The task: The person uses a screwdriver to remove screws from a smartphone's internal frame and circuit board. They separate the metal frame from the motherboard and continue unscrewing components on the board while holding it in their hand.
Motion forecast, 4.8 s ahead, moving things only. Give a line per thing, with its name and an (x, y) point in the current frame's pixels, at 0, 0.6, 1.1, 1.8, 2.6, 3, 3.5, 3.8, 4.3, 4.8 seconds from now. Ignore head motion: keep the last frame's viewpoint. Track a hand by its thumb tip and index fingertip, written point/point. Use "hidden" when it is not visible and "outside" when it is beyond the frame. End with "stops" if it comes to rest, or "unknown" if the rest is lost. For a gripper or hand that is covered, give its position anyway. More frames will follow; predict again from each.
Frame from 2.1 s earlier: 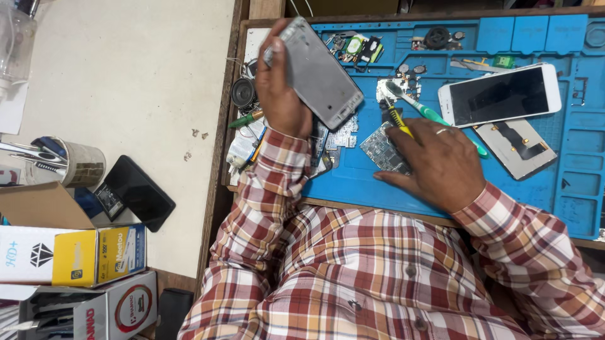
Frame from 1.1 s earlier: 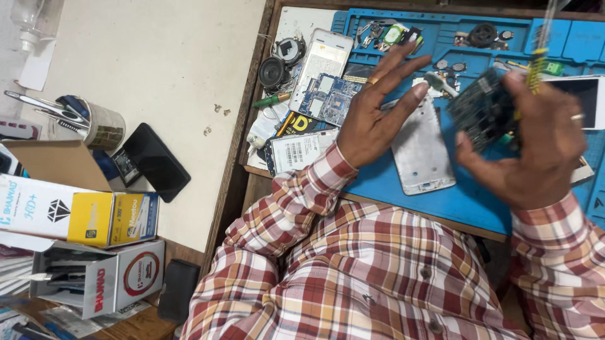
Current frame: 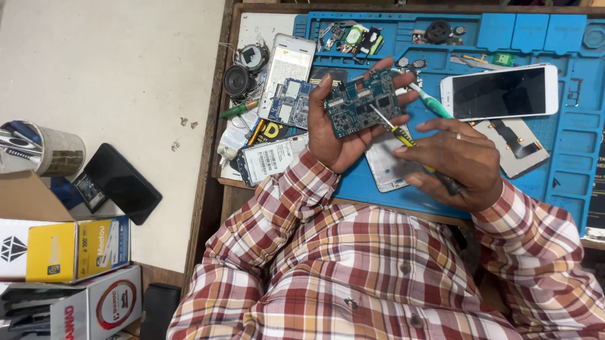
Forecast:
dark teal phone motherboard: (362, 103) (365, 100) (370, 114) (364, 111) (360, 106) (362, 109) (359, 113) (357, 112) (349, 104) (367, 120)
yellow and black screwdriver: (412, 146) (427, 143) (416, 151) (431, 140) (404, 165) (400, 164) (439, 131) (426, 134) (419, 160) (432, 128)
left hand: (323, 76)/(389, 58) (323, 72)/(390, 59) (334, 81)/(404, 74) (318, 79)/(392, 68) (322, 96)/(372, 64) (315, 90)/(383, 68) (308, 85)/(389, 72) (304, 86)/(382, 70) (297, 88)/(368, 63) (319, 85)/(393, 72)
right hand: (405, 175)/(402, 153) (419, 148)/(411, 124) (413, 158)/(401, 133) (424, 145)/(414, 127) (400, 170)/(384, 150) (398, 172)/(381, 152) (431, 137)/(422, 115) (417, 141)/(411, 115) (410, 162)/(395, 148) (404, 155)/(415, 118)

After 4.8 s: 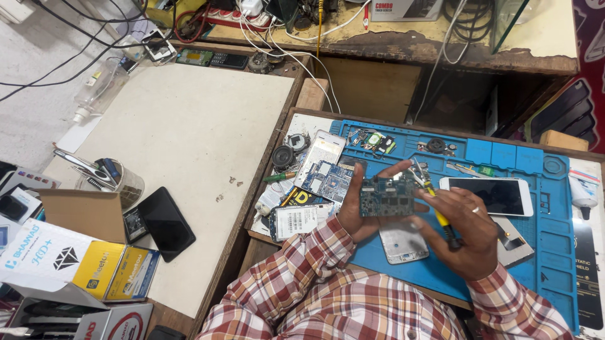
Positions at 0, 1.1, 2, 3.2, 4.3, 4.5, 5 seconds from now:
dark teal phone motherboard: (387, 196) (396, 205) (388, 190) (387, 185) (384, 185) (387, 186) (388, 188)
yellow and black screwdriver: (438, 208) (431, 201) (443, 224) (420, 240) (419, 239) (427, 229) (427, 223)
left hand: (353, 165)/(407, 165) (361, 171)/(419, 174) (357, 166)/(412, 174) (356, 164)/(408, 173) (351, 162)/(401, 157) (352, 163)/(403, 159) (354, 162)/(407, 165)
right hand: (415, 227)/(424, 198) (405, 238)/(421, 191) (430, 226)/(433, 209) (413, 239)/(406, 232) (412, 238)/(404, 228) (418, 230)/(414, 216) (419, 225)/(416, 207)

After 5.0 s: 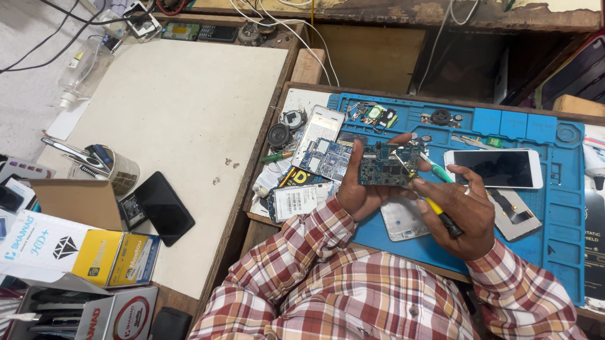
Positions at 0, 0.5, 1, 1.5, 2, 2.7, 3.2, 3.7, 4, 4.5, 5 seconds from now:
dark teal phone motherboard: (389, 164) (384, 158) (384, 158) (384, 159) (380, 158) (377, 158) (397, 168) (389, 164) (383, 159) (383, 160) (389, 161)
yellow and black screwdriver: (429, 200) (429, 198) (433, 195) (432, 198) (435, 196) (437, 195) (417, 210) (430, 202) (445, 191) (441, 200) (441, 195)
left hand: (352, 139)/(409, 139) (347, 136)/(403, 130) (346, 134)/(401, 132) (345, 137)/(403, 132) (342, 134)/(400, 129) (339, 135)/(396, 129) (364, 143)/(418, 146) (353, 137)/(412, 137) (345, 134)/(401, 133) (345, 136)/(401, 135) (351, 134)/(411, 136)
right hand: (421, 202)/(418, 184) (424, 200)/(418, 184) (428, 198)/(419, 185) (426, 200)/(417, 191) (429, 200)/(420, 187) (432, 199)/(422, 184) (412, 215)/(401, 201) (426, 205)/(416, 192) (439, 194)/(430, 181) (436, 203)/(427, 188) (435, 197)/(427, 184)

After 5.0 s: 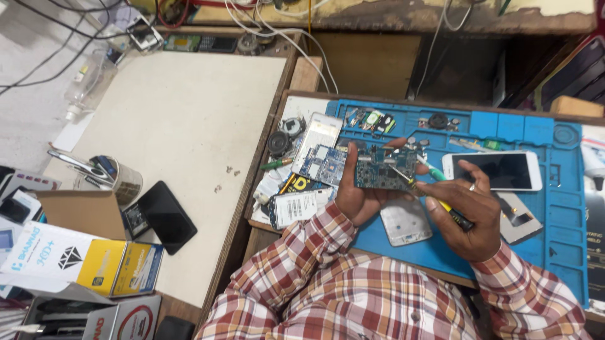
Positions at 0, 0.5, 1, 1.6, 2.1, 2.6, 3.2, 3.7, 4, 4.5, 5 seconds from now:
dark teal phone motherboard: (385, 167) (383, 167) (390, 176) (394, 183) (399, 181) (406, 179) (406, 177) (410, 180) (405, 183) (410, 172) (412, 171)
yellow and black screwdriver: (436, 199) (437, 197) (462, 182) (444, 181) (448, 182) (457, 182) (456, 183) (457, 186) (453, 189) (462, 181) (465, 175)
left hand: (346, 142)/(405, 142) (344, 143)/(402, 140) (354, 147)/(407, 144) (361, 149)/(410, 147) (360, 152)/(408, 155) (141, 131)/(186, 65) (165, 68)/(164, 33) (277, 58)/(255, 43) (305, 80)/(284, 63) (217, 111)/(151, 42) (385, 117)/(386, 78)
right hand: (430, 202)/(422, 189) (436, 199)/(425, 187) (440, 193)/(447, 172) (410, 215)/(427, 169) (411, 218)/(435, 171) (417, 212)/(443, 169) (417, 214)/(442, 169) (417, 216)/(444, 168) (414, 217)/(443, 170) (419, 208)/(450, 166) (418, 209)/(453, 164)

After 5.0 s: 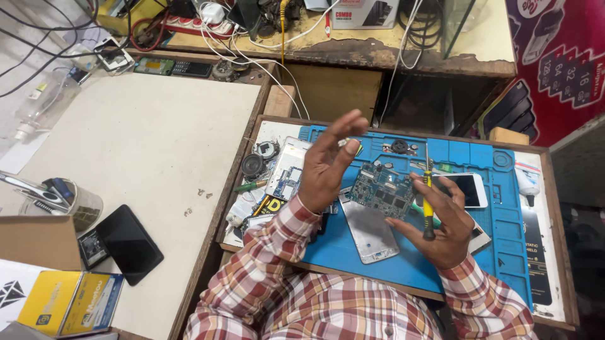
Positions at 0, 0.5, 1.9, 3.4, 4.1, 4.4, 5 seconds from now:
dark teal phone motherboard: (382, 191) (370, 202) (359, 184) (362, 187) (360, 185) stops
yellow and black screwdriver: (427, 194) (412, 200) (403, 219) (399, 217) (397, 218) (402, 215) (407, 213)
left hand: (358, 143)/(357, 109) (337, 160)/(397, 167) (320, 162)/(374, 157) (326, 162)/(379, 159) (324, 161)/(375, 156) (321, 161)/(373, 154) (319, 160)/(371, 153)
right hand: (389, 226)/(417, 184) (383, 235)/(399, 192) (392, 222)/(392, 204) (390, 219)/(387, 203) (389, 223)/(385, 207) (395, 218)/(390, 201) (397, 216)/(392, 199)

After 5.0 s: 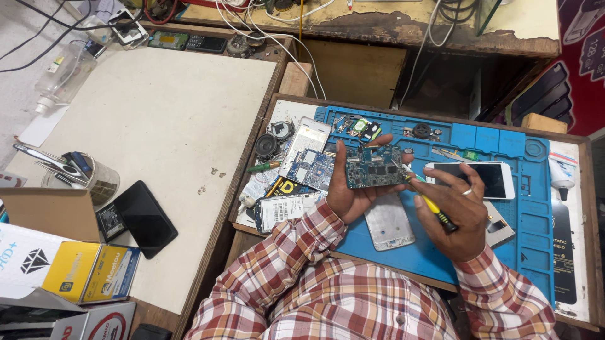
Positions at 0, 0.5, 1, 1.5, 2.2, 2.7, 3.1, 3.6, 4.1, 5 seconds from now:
dark teal phone motherboard: (373, 166) (378, 168) (377, 168) (381, 168) (376, 165) (385, 174) (381, 169) (381, 171) (379, 167) (377, 168)
yellow and black screwdriver: (426, 199) (423, 202) (427, 202) (424, 201) (411, 208) (410, 210) (399, 220) (397, 221) (392, 228) (396, 221)
left hand: (336, 141)/(391, 134) (341, 146)/(394, 137) (338, 145)/(393, 138) (354, 161)/(398, 142) (337, 141)/(397, 140) (352, 146)/(407, 147) (344, 143)/(397, 137) (346, 143)/(399, 144) (341, 142)/(394, 139) (344, 146)/(391, 141)
right hand: (415, 202)/(412, 184) (412, 205)/(408, 189) (416, 203)/(414, 185) (413, 204)/(415, 186) (401, 209)/(400, 194) (401, 214)/(398, 198) (393, 222)/(388, 212) (390, 222)/(387, 208) (385, 228)/(382, 214) (390, 222)/(386, 209)

